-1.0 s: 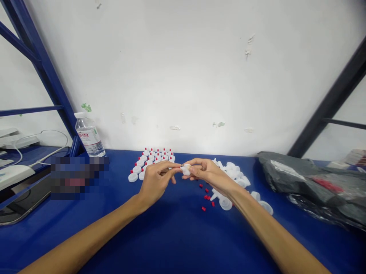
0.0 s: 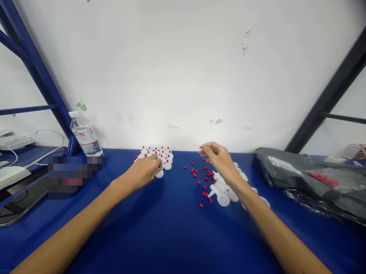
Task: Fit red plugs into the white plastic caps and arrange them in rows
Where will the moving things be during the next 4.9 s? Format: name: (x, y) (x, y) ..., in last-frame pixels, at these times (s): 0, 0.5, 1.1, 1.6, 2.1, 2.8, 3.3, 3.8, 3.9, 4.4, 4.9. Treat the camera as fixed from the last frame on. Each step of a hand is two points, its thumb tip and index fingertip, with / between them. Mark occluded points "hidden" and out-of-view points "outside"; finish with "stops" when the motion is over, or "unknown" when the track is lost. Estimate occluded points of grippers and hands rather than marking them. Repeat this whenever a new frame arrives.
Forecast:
white plastic nozzle cap: hidden hidden hidden (212, 165) (198, 160) (194, 164) (192, 166) (189, 168) (189, 168) (180, 173) (171, 173)
small red plug: hidden hidden hidden hidden (181, 159) (186, 163) (185, 166) (184, 163) (185, 163) (176, 167) (174, 167)
left hand: (158, 167)/(159, 171) (178, 176)/(182, 172) (183, 171)/(183, 174) (178, 172)/(179, 175) (183, 161)/(182, 160) (188, 165)/(188, 163) (184, 166)/(188, 167) (186, 165)/(188, 164) (186, 166)/(188, 164) (178, 169)/(178, 172) (168, 168)/(168, 171)
right hand: (204, 146)/(200, 150) (211, 165)/(216, 167) (212, 171)/(220, 177) (203, 160)/(211, 167) (192, 165)/(197, 157) (188, 175)/(192, 160) (188, 174)/(192, 161) (190, 162)/(190, 161) (189, 162)/(189, 163) (201, 143)/(199, 149) (206, 142)/(201, 150)

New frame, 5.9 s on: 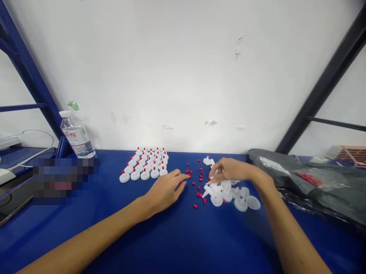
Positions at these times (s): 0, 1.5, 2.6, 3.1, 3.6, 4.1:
white plastic nozzle cap: (214, 179) (190, 171) hidden (125, 185) stops
white plastic nozzle cap: hidden (207, 190) (207, 190) (207, 190) (208, 190) (189, 176)
small red plug: (190, 176) (183, 172) hidden (124, 178) stops
small red plug: hidden hidden (196, 206) (196, 206) (197, 204) (176, 177)
left hand: (185, 182)/(191, 178) (183, 173)/(188, 172) unknown
right hand: (213, 183)/(211, 180) (191, 177)/(191, 169) (193, 155)/(190, 156) (203, 178)/(201, 175) (208, 196)/(207, 188) (191, 184)/(189, 174)

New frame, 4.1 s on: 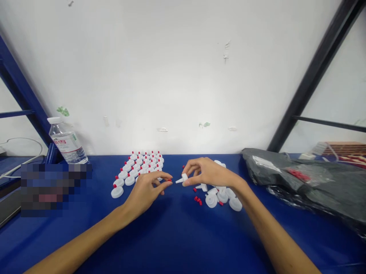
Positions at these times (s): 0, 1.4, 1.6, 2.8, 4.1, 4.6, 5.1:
white plastic nozzle cap: (184, 179) (138, 190) (135, 190) (126, 190) stops
white plastic nozzle cap: hidden hidden hidden (195, 177) (174, 178) (171, 178) (145, 190)
small red plug: (171, 180) hidden hidden (124, 184) stops
small red plug: hidden hidden hidden (186, 184) (167, 179) (164, 175) (151, 178)
left hand: (172, 182)/(173, 180) (132, 184)/(137, 189) (129, 184)/(134, 189) (185, 187)/(187, 187) (166, 179)/(169, 178) (165, 175)/(167, 173) (144, 184)/(146, 188)
right hand: (185, 187)/(184, 176) (179, 165)/(179, 168) (181, 164)/(180, 167) (195, 179)/(193, 174) (172, 184)/(172, 173) (168, 183)/(169, 170) (181, 166)/(179, 162)

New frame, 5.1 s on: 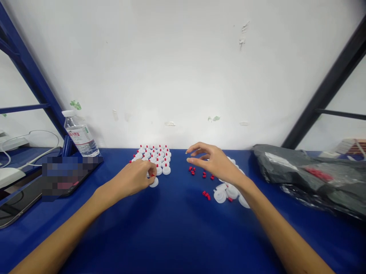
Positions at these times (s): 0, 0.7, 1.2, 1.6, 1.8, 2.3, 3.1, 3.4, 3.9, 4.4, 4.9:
white plastic nozzle cap: (154, 182) (144, 179) stops
white plastic nozzle cap: (220, 196) (220, 196) (221, 192) (211, 185) (193, 178) (188, 177) (183, 166) (183, 166) (181, 166) (167, 181) (157, 178)
small red plug: (159, 171) (144, 173) stops
small red plug: hidden hidden (201, 190) (187, 180) (187, 177) (181, 170) (176, 166) (176, 165) (175, 165) (168, 174) (162, 173)
left hand: (153, 177)/(154, 180) (180, 183)/(184, 182) (200, 192)/(204, 191) (187, 181)/(188, 181) (189, 177)/(188, 178) (183, 171)/(182, 169) (178, 167)/(177, 166) (178, 166)/(176, 165) (175, 165)/(176, 164) (168, 175)/(171, 179) (154, 172)/(159, 174)
right hand: (190, 159)/(188, 155) (223, 192)/(215, 181) (223, 193)/(214, 184) (211, 190)/(208, 185) (197, 183)/(195, 177) (193, 180)/(190, 173) (186, 171)/(177, 163) (182, 171)/(177, 162) (182, 166)/(178, 155) (194, 150)/(190, 146) (205, 156)/(203, 155)

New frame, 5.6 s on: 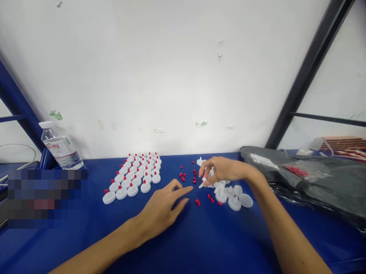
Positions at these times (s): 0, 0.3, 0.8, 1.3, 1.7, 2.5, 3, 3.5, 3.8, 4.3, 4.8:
white plastic nozzle cap: (205, 182) (200, 177) (196, 178) (191, 181) (187, 183) (181, 178) (173, 174) (156, 187) (155, 186) stops
small red plug: (197, 201) (196, 202) (196, 207) (180, 187) (181, 189) (176, 181) (168, 173) (162, 176) (158, 177) (153, 180) (153, 180)
left hand: (186, 200)/(194, 190) (194, 205)/(201, 202) (195, 208)/(199, 206) (182, 187)/(182, 189) (183, 190)/(184, 190) (178, 182)/(180, 182) (168, 173)/(171, 174) (152, 182)/(154, 186) (152, 180)/(155, 182) (189, 188)/(191, 180) (193, 183)/(194, 183)
right hand: (206, 188)/(202, 179) (201, 182)/(198, 174) (196, 183)/(194, 174) (193, 186)/(190, 180) (187, 186)/(187, 182) (181, 181)/(180, 175) (177, 168)/(176, 167) (186, 155)/(183, 161) (198, 172)/(200, 171) (209, 186)/(211, 180) (200, 174)/(201, 172)

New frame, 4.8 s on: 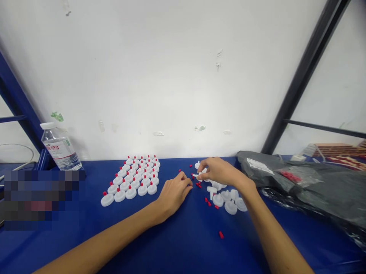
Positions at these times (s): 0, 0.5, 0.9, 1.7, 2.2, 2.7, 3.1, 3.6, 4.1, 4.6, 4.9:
white plastic nozzle cap: (201, 175) (182, 181) (176, 181) (173, 182) (172, 178) (131, 196) (101, 209) stops
white plastic nozzle cap: hidden hidden hidden hidden hidden (206, 192) (206, 192) (206, 192) (203, 175) (199, 171) (181, 175)
small red plug: (192, 185) (171, 181) (169, 182) (167, 183) (166, 178) (127, 192) (99, 202) stops
small red plug: hidden hidden hidden hidden hidden hidden hidden (182, 183) (182, 183) (180, 186) (172, 180)
left hand: (191, 187)/(193, 186) (170, 183)/(173, 182) (170, 184)/(173, 183) (166, 184)/(171, 181) (165, 181)/(169, 178) unknown
right hand: (198, 177)/(200, 176) (182, 182)/(179, 180) (176, 182)/(174, 179) (174, 185)/(169, 175) (173, 179)/(168, 172) (181, 158)/(176, 163) (182, 159)/(179, 164) (199, 186)/(207, 183) (195, 177)/(197, 173) (189, 166)/(188, 170) (179, 172)/(176, 174)

